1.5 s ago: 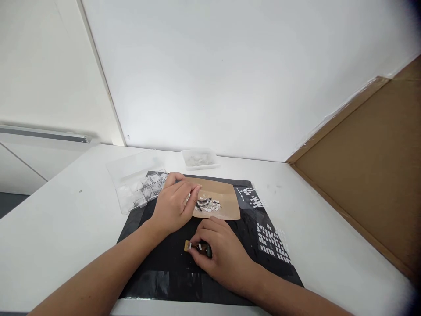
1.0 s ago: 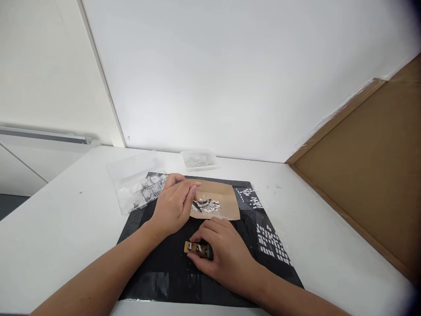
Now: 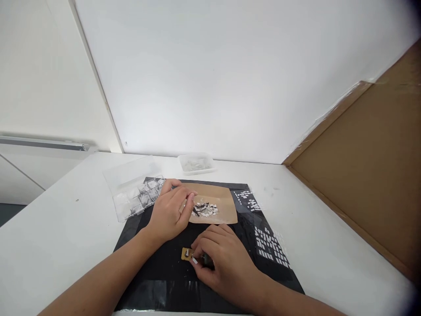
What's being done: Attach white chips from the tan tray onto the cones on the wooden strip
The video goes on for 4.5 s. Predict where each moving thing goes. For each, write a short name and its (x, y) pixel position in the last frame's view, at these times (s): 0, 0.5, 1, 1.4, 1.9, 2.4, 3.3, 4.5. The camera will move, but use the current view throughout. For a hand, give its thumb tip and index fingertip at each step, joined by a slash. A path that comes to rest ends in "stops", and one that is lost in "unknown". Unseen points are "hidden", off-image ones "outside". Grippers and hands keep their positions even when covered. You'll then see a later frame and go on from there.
small metal cone stand with white tip: (195, 260) (211, 225) (216, 217) (216, 218) (215, 224) (213, 223) (213, 216) (215, 217)
left hand: (192, 197)/(197, 199) (201, 206)/(206, 204) (206, 216)/(218, 213) (208, 217)/(217, 216) (208, 222)/(218, 222) (205, 220)/(209, 221) (206, 214)/(215, 212) (208, 220)/(218, 214)
right hand: (198, 257)/(198, 258) (209, 224)/(206, 223) (216, 215)/(209, 216) (216, 218)/(208, 220) (214, 220)/(210, 229) (210, 228)/(205, 226) (216, 215)/(213, 223) (221, 212)/(215, 224)

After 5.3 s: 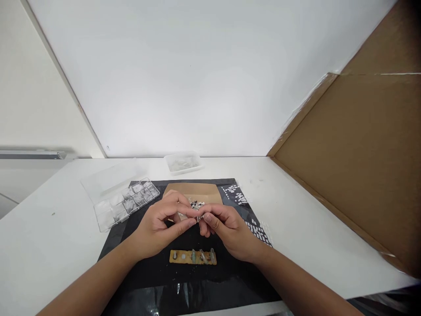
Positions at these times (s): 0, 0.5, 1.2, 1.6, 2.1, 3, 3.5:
small metal cone stand with white tip: (199, 219) (198, 218) (196, 217) (196, 218) (185, 245) (184, 257) (185, 256)
left hand: (191, 219)/(200, 214) (190, 212)/(195, 211) (176, 195)/(178, 194) (173, 193)/(182, 186) (174, 194)/(178, 189) (166, 193)/(157, 165) (167, 196)/(163, 169)
right hand: (203, 214)/(194, 219) (203, 214)/(195, 221) (193, 220)/(193, 219) (194, 223)/(195, 222) (180, 250)/(182, 246) (185, 260)/(180, 258) (186, 256)/(180, 257)

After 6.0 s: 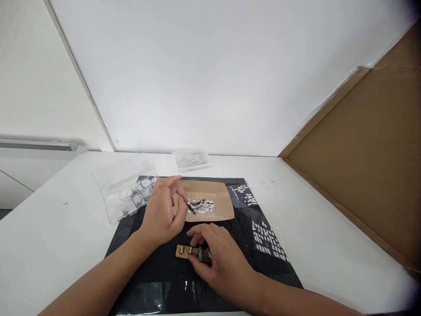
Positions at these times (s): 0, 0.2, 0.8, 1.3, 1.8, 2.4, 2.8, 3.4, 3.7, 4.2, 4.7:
right hand: (195, 258)/(188, 238) (196, 262)/(188, 237) (198, 263)/(187, 237) (192, 262)/(197, 212) (222, 217)/(205, 213) (231, 199)/(233, 177) (228, 201)/(227, 182) (232, 198)/(227, 183) (240, 197)/(226, 185) stops

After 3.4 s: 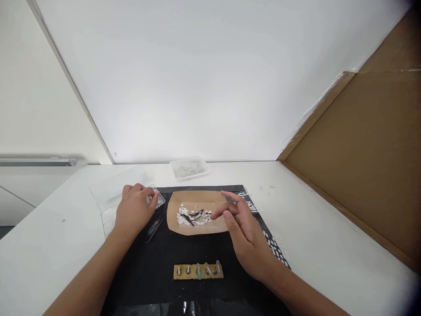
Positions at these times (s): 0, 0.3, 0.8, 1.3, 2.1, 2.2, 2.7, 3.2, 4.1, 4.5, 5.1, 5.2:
clear artificial nail tip: hidden hidden hidden hidden hidden hidden (175, 197) (205, 219) (207, 227) stops
left hand: (157, 192)/(153, 198) (161, 195)/(158, 197) (166, 201)/(162, 200) (166, 199)/(163, 203) (160, 194)/(159, 198) (160, 194)/(159, 198) (176, 193)/(174, 196) (202, 220)/(203, 216) (206, 231)/(210, 230) stops
right hand: (227, 210)/(223, 194) (235, 208)/(222, 196) (233, 207)/(223, 197) (233, 207)/(224, 198) (231, 206)/(223, 197) (231, 206)/(224, 197) (219, 210)/(218, 198) (209, 223)/(204, 215) (210, 225)/(209, 226) stops

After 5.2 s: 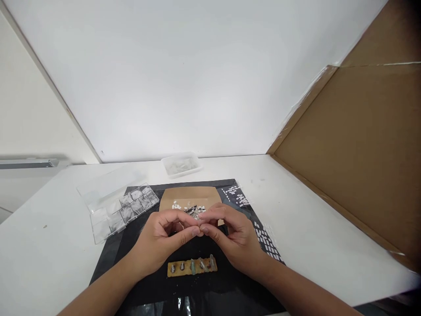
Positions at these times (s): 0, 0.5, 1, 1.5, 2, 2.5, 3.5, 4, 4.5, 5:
black nail file: (146, 228) (146, 228) (146, 228) (146, 228) (146, 228) (146, 228) (148, 224) (145, 218) (194, 171) (206, 188)
clear artificial nail tip: (199, 225) (199, 224) (203, 214) (205, 203) (206, 209) (203, 210) (203, 210) (206, 206) (214, 196) (219, 190)
left hand: (200, 229)/(199, 229) (199, 226)/(199, 229) (190, 216)/(188, 220) (172, 203)/(173, 193) (141, 235)/(146, 227) (143, 258)/(149, 252) (145, 227)/(141, 227) (132, 230)/(129, 234) (181, 184)/(178, 182) (188, 208)/(197, 191)
right hand: (203, 224)/(199, 219) (203, 225)/(199, 224) (213, 214)/(212, 216) (209, 204)/(205, 200) (208, 206)/(206, 210) (206, 209)/(203, 213) (205, 210)/(204, 213) (207, 204)/(206, 206) (216, 195)/(214, 197) (222, 192)/(221, 193)

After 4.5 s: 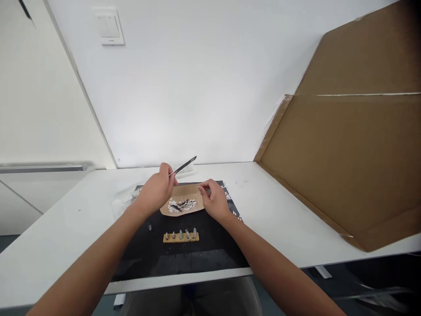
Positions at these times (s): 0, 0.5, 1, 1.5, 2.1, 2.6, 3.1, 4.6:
black nail file: (183, 167) (192, 181) (194, 189) (195, 186) (192, 190) (189, 191) (184, 191) (188, 189)
clear artificial nail tip: (199, 188) (202, 183) (204, 183) (201, 185) (195, 191) (193, 192) (191, 191) (189, 192)
left hand: (174, 175)/(173, 174) (180, 193)/(187, 183) (187, 199)/(192, 191) (185, 201)/(193, 196) (182, 199)/(178, 204) (182, 198)/(186, 194) (183, 196)/(187, 200) (183, 195)/(183, 204)
right hand: (201, 186)/(200, 188) (204, 183)/(204, 185) (204, 184)/(205, 187) (201, 185)/(202, 188) (196, 191)/(198, 195) (195, 191)/(196, 195) (192, 191)/(193, 195) (191, 190)/(192, 196)

